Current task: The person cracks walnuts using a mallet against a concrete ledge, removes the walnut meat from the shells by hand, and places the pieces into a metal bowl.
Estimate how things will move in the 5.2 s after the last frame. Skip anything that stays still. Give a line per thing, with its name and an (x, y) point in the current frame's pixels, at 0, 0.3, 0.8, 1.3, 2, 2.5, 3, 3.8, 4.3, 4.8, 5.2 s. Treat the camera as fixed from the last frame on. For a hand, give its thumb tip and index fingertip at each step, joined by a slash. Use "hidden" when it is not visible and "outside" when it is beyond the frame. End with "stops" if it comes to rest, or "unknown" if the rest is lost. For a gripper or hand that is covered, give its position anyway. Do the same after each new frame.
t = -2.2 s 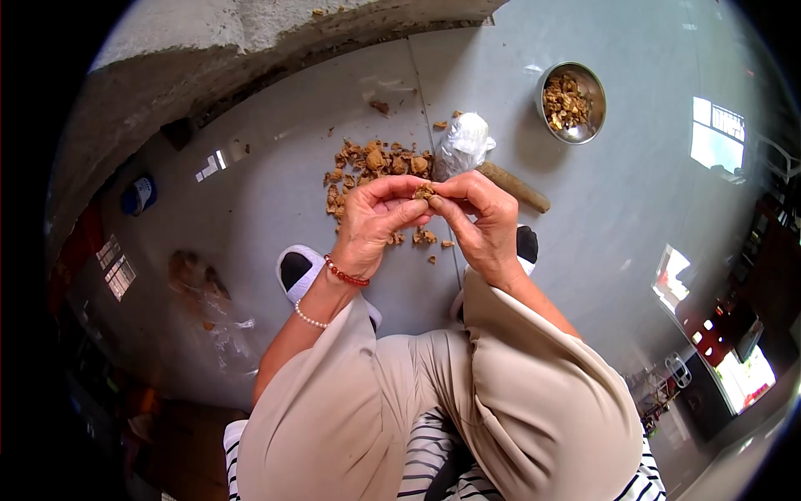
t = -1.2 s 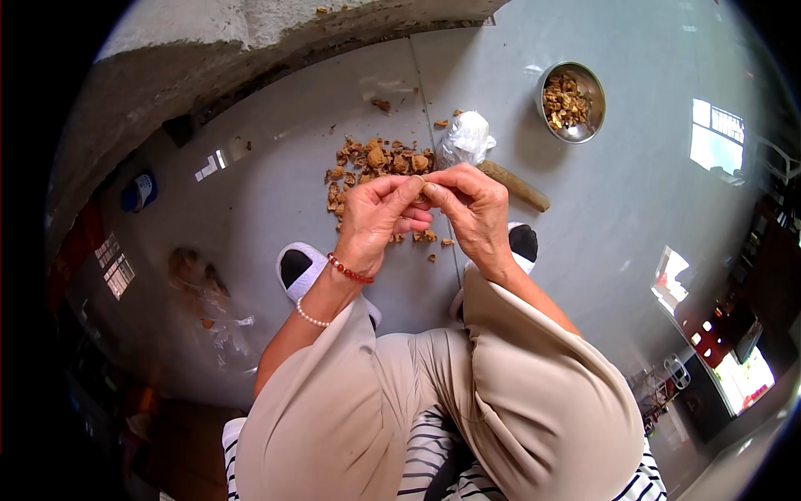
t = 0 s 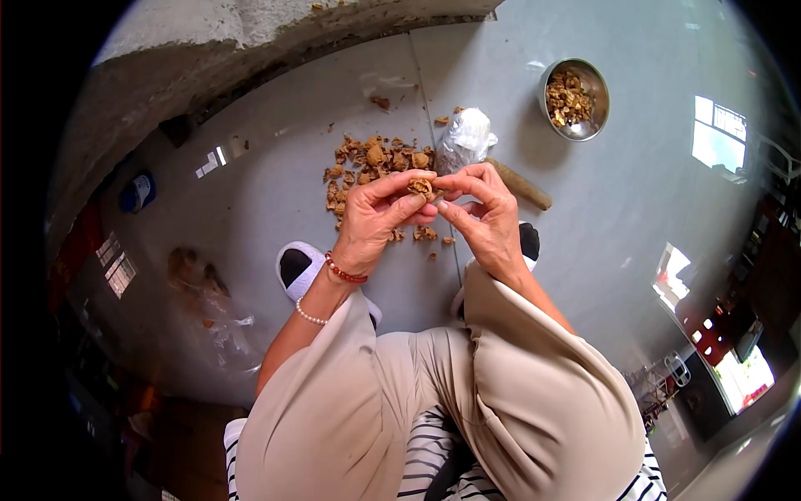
cracked walnut piece: (421, 188) (428, 191) (431, 200) (428, 207) (454, 189) (438, 199) (417, 178) (416, 182) (399, 178) (513, 146) (588, 132)
left hand: (419, 193)/(429, 175) (426, 203)/(436, 178) (427, 212)/(435, 189) (426, 220)/(426, 196) (424, 211)/(423, 197) (401, 180)/(422, 179) (394, 148)/(435, 155) (421, 187)/(431, 164) (369, 148)/(411, 150) (479, 227)/(489, 186) (415, 183)/(428, 144)
right hand: (442, 198)/(440, 178) (438, 203)/(436, 177) (439, 210)/(437, 192) (438, 217)/(438, 199) (465, 184)/(464, 177) (452, 192)/(442, 182) (443, 179)/(433, 157) (440, 187)/(440, 175) (458, 210)/(457, 190) (471, 142)/(424, 153) (622, 119)/(595, 107)

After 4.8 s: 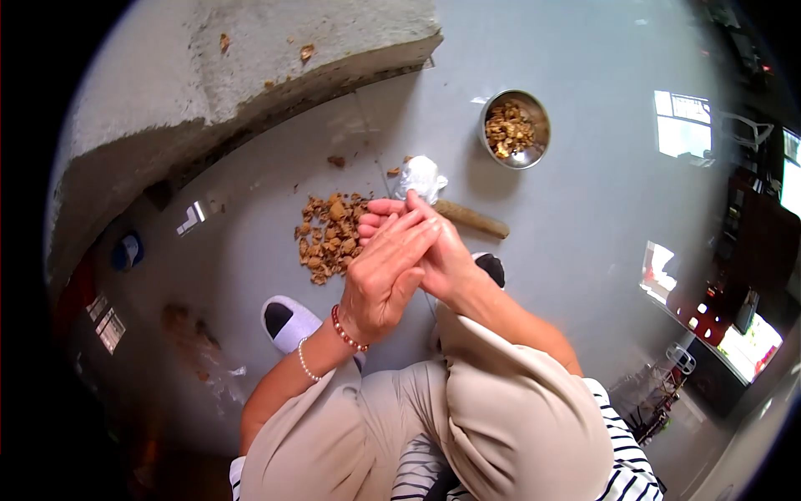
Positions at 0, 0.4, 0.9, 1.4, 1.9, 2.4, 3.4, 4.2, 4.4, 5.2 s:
cracked walnut piece: (454, 188) (526, 161) hidden hidden hidden hidden hidden hidden hidden hidden
mallet with plastic-wrapped head: (438, 200) (438, 200) (438, 200) (438, 200) (438, 200) (438, 200) (407, 16) outside (318, 31) (334, 6)
left hand: (422, 268)/(432, 230) (361, 239)/(371, 203) (317, 241)/(322, 212) (205, 420)/(211, 417) (214, 379)/(210, 376) (219, 383)/(214, 376) (297, 54)/(271, 39) (281, 58)/(271, 40) (283, 53)/(270, 42) (283, 55)/(257, 37)
right hand: (416, 190)/(376, 206) (557, 140)/(529, 136) (534, 160)/(510, 153) outside/(275, 436) outside (442, 249)/(449, 218) (422, 65)/(426, 107) (319, 37)/(364, 69) (321, 64)/(367, 85) (339, 50)/(359, 89)

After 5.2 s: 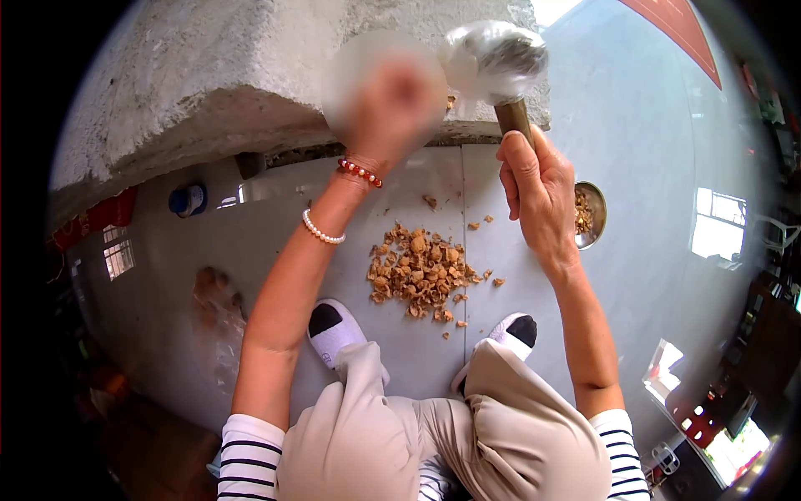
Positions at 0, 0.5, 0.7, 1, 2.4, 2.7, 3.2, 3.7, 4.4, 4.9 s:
mallet with plastic-wrapped head: (506, 90) (502, 81) (465, 110) (523, 188) (519, 259) stops
whole brown walnut: hidden (425, 91) (415, 92) (420, 99) (440, 284) (441, 287) (443, 284) (446, 279) (425, 273) (427, 283)
left hand: (432, 99)/(417, 74) (430, 100)/(414, 74) (427, 98)/(416, 83) (428, 114)/(417, 97) (440, 291)/(442, 273) (443, 296)/(439, 278) (442, 285)/(445, 278) (431, 270)/(441, 264) (415, 261)/(428, 264) (446, 293)/(449, 278)
right hand: (510, 133)/(503, 162) (500, 130)/(510, 155) (472, 143)/(493, 165) (515, 222)/(529, 225) (442, 298)/(443, 275) (445, 298)/(447, 275) (445, 299)/(446, 276) (452, 295)/(455, 271) (457, 299)/(458, 279) (462, 294)/(464, 277)

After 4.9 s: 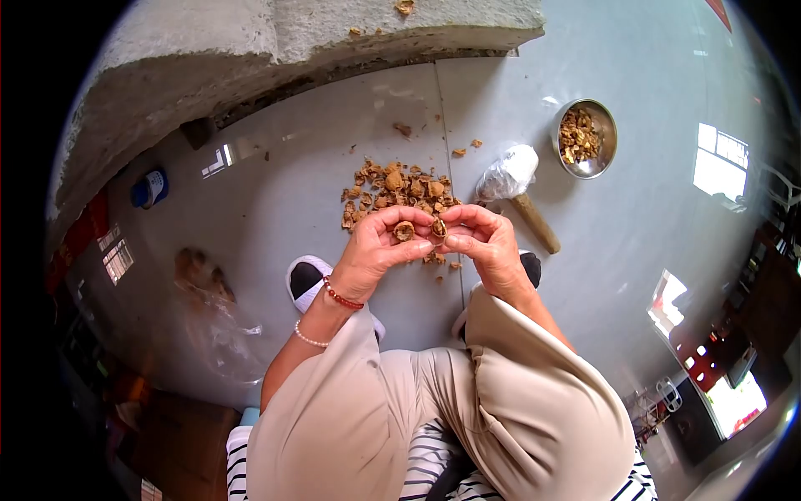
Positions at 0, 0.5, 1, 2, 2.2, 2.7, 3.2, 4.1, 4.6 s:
left hand: (426, 241)/(430, 221) (428, 245)/(427, 226) (431, 246)/(427, 232) (422, 235)/(425, 224) (419, 233)/(424, 223) (408, 221)/(419, 213) (419, 233)/(426, 221) (428, 248)/(424, 231) (426, 245)/(423, 227)
right hand: (448, 239)/(449, 218) (442, 242)/(440, 228) (444, 238)/(440, 233) (443, 231)/(436, 219) (443, 231)/(435, 219) (453, 224)/(440, 207) (448, 234)/(439, 218) (435, 237)/(434, 232) (444, 233)/(438, 224)

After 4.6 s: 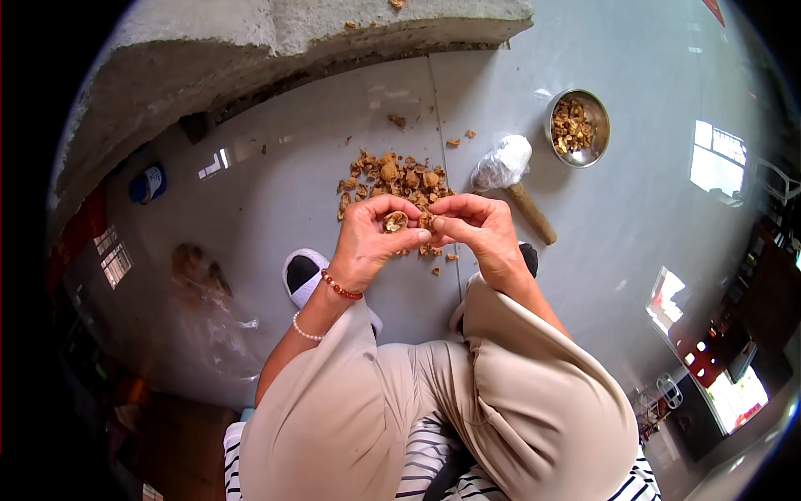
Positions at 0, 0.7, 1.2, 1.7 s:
whole brown walnut: (396, 222) (394, 218) (415, 217) (424, 227)
walnut half with kernel: (427, 222) (473, 201) (561, 150) hidden
left hand: (421, 231)/(418, 214) (412, 223)/(413, 208) (396, 218)/(415, 206) (405, 217)/(418, 212)
right hand: (439, 219)/(433, 211) (485, 200)/(480, 186) (568, 158)/(571, 147) (449, 220)/(436, 202)

